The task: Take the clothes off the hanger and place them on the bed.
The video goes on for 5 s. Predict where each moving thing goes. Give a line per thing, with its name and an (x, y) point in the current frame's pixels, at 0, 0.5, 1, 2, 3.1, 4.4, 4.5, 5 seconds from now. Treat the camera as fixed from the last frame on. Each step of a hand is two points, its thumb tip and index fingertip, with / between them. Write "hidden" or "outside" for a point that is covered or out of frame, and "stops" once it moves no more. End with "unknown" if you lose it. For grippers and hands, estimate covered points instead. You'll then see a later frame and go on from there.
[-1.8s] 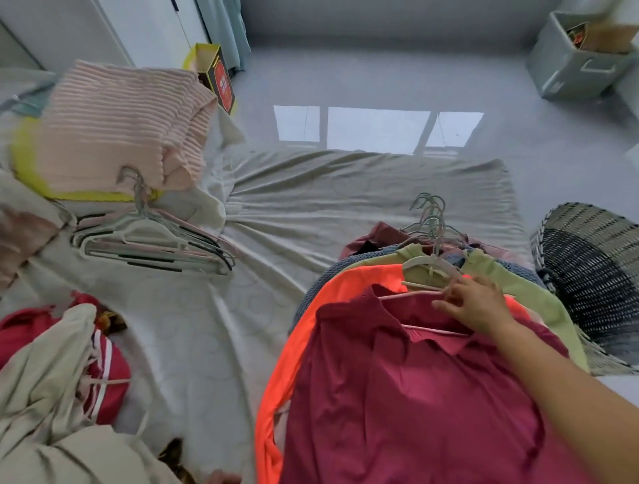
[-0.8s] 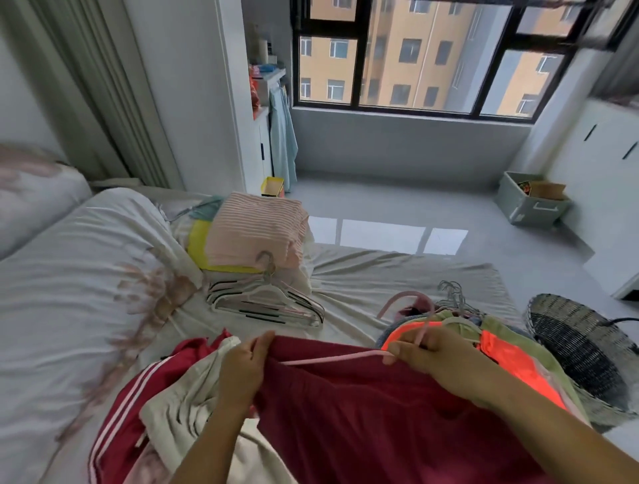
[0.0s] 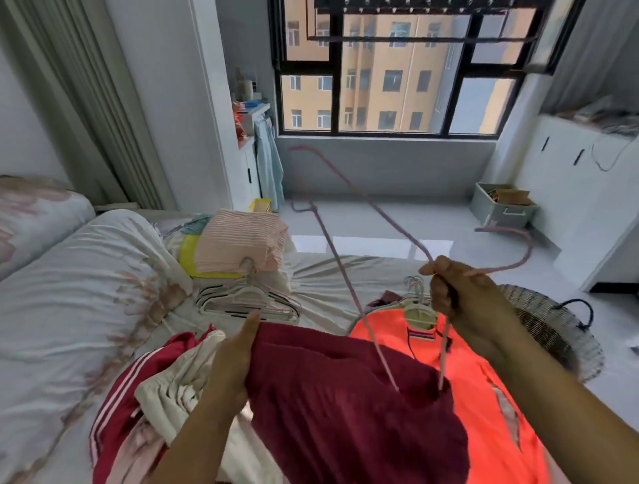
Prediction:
maroon trousers: (354, 409) (216, 395) (118, 384) (210, 377) (195, 379) stops
pink wire hanger: (394, 279) (414, 316) (346, 304) (248, 305) (253, 301) stops
neon orange zip jacket: (479, 399) (479, 399) (479, 399) (479, 399) (479, 399) (410, 272) (401, 254) (311, 221)
gray hanger with black grips: (419, 311) (419, 311) (419, 311) (419, 311) (419, 311) (401, 282) (395, 268) (355, 256)
right hand: (436, 251)/(423, 270) (460, 290)/(448, 296) (371, 277)/(355, 282) (245, 298)/(242, 299) (394, 352)/(399, 348) (399, 275)/(401, 281) (395, 260)/(396, 270) (353, 238)/(356, 253)

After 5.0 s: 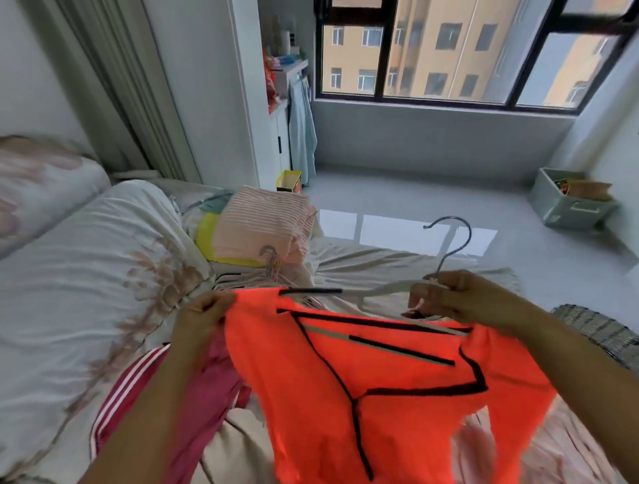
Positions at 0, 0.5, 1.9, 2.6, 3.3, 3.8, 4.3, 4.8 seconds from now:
neon orange zip jacket: (369, 389) (361, 387) (135, 409) (204, 384) (191, 377) (195, 406) stops
gray hanger with black grips: (409, 309) (372, 239) (333, 328) (270, 300) (264, 302) stops
pale pink top: (539, 449) (539, 449) (539, 449) (539, 449) (539, 449) (539, 449) (484, 330) (507, 377)
left hand: (235, 298)/(239, 301) (358, 330)/(346, 310) (126, 284)/(125, 284) (208, 375)/(200, 358) (223, 369)/(215, 357) (344, 374)/(345, 370) (395, 439)/(394, 437) (395, 387)/(395, 387)
right hand: (410, 285)/(412, 305) (408, 215)/(389, 227) (318, 289)/(319, 298) (271, 288)/(272, 290) (344, 369)/(350, 368) (460, 366)/(462, 362) (470, 344)/(479, 335) (456, 335)/(461, 345)

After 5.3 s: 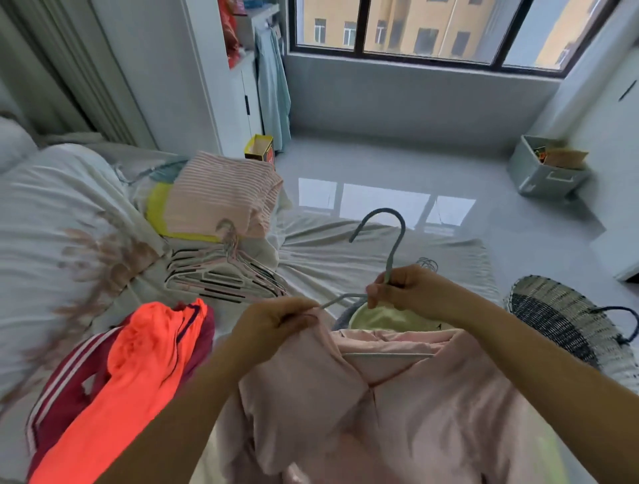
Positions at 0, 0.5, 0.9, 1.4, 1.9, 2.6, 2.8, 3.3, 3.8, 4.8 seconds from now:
pale pink top: (374, 409) (294, 420) (235, 426) (143, 423) (62, 420) (104, 385) (104, 388) (98, 384) (86, 416) (86, 416)
gray wire hanger: (384, 319) (322, 258) (321, 252) (308, 316) (264, 314) (219, 274) (223, 276) stops
light green lettered hoodie: (394, 319) (394, 319) (394, 319) (394, 319) (394, 319) (394, 319) (394, 319) (394, 319) (394, 319) (454, 325)
pink wire hanger: hidden hidden hidden hidden hidden hidden hidden hidden (426, 287) (436, 298)
left hand: (316, 317)/(324, 299) (134, 351)/(146, 351) (91, 298)/(108, 291) unknown
right hand: (362, 285)/(369, 306) (362, 237)/(356, 259) (360, 228)/(342, 238) (332, 281)/(321, 288) (276, 280)/(265, 286) (218, 266)/(221, 269) (217, 268)/(222, 268) (277, 358)/(283, 356) (414, 352)/(415, 348) (424, 306)/(431, 306)

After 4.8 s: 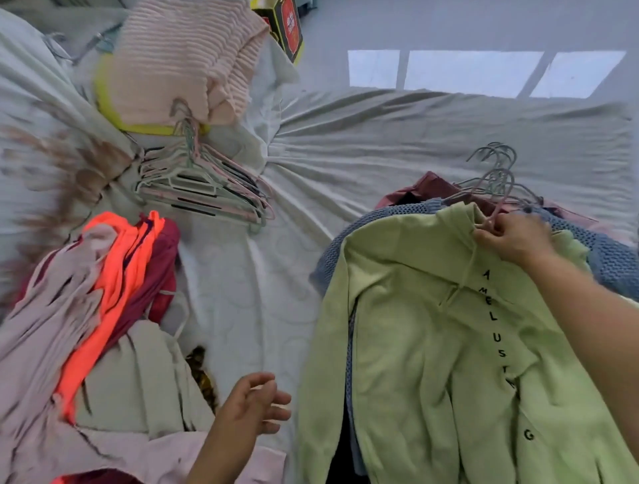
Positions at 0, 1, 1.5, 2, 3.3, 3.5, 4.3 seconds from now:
light green lettered hoodie: (459, 344) outside outside outside hidden hidden outside
pink wire hanger: (496, 215) hidden hidden hidden (187, 237) (143, 261) (166, 182)

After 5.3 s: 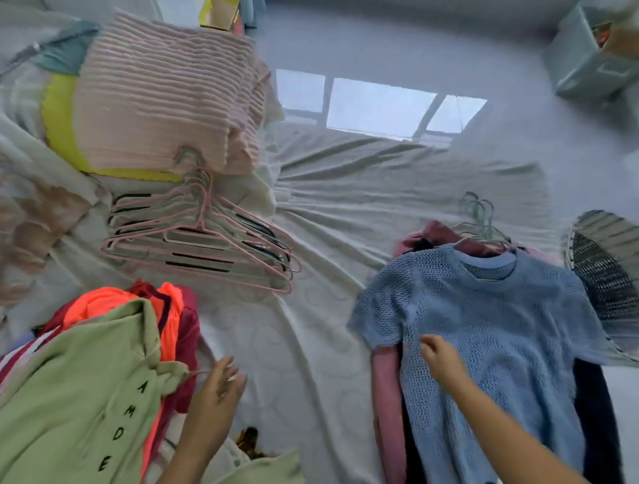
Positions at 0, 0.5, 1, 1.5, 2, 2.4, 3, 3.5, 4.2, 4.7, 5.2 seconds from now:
blue knit top: (489, 354) (489, 354) (492, 359) (515, 386) outside outside outside outside outside (85, 483) (106, 406)
gray wire hanger: (486, 245) (486, 245) (488, 246) (483, 283) outside outside outside outside (529, 414) (320, 347) (222, 260)
left hand: (242, 382)/(235, 360) (444, 435)/(431, 422) (436, 401)/(438, 397) (453, 438)/(438, 439) outside/(602, 423) outside outside/(634, 455) outside unknown
right hand: (425, 352)/(421, 345) (516, 265)/(517, 253) (497, 268)/(511, 249) (495, 306)/(509, 312) outside outside outside outside (546, 395)/(529, 400) (308, 337)/(295, 330) (210, 257)/(205, 256)

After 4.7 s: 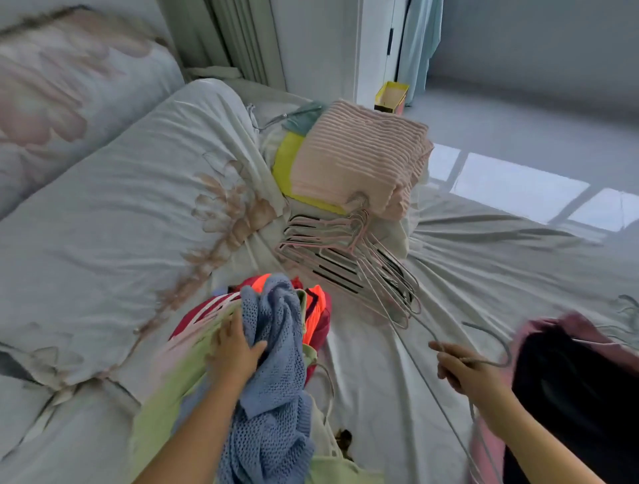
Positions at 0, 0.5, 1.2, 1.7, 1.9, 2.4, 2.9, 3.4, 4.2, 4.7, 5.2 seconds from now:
blue knit top: (265, 389) (267, 346) (280, 342) (394, 368) stops
gray wire hanger: (439, 374) (359, 281) (354, 274) stops
black trousers: (579, 399) (579, 399) (579, 399) (579, 399) (579, 399) (553, 447) (425, 463) outside outside outside (291, 444)
pale gray wire hanger: (627, 350) (627, 350) (627, 350) (627, 350) (627, 350) (623, 354) (542, 453) (527, 468) outside outside (461, 384)
left hand: (263, 337)/(232, 306) (288, 371)/(266, 333) (298, 357)/(269, 336) (434, 404)/(389, 387) (492, 450)/(489, 417) (532, 456)/(501, 433) (405, 454)/(425, 451) (474, 425)/(440, 395) (453, 457)/(454, 473) (351, 404)/(360, 427) (234, 279)/(222, 287)
right hand: (439, 357)/(428, 348) (357, 274)/(352, 273) (457, 369)/(457, 359) outside outside outside outside (547, 471)/outside outside outside (501, 372)/(486, 374)

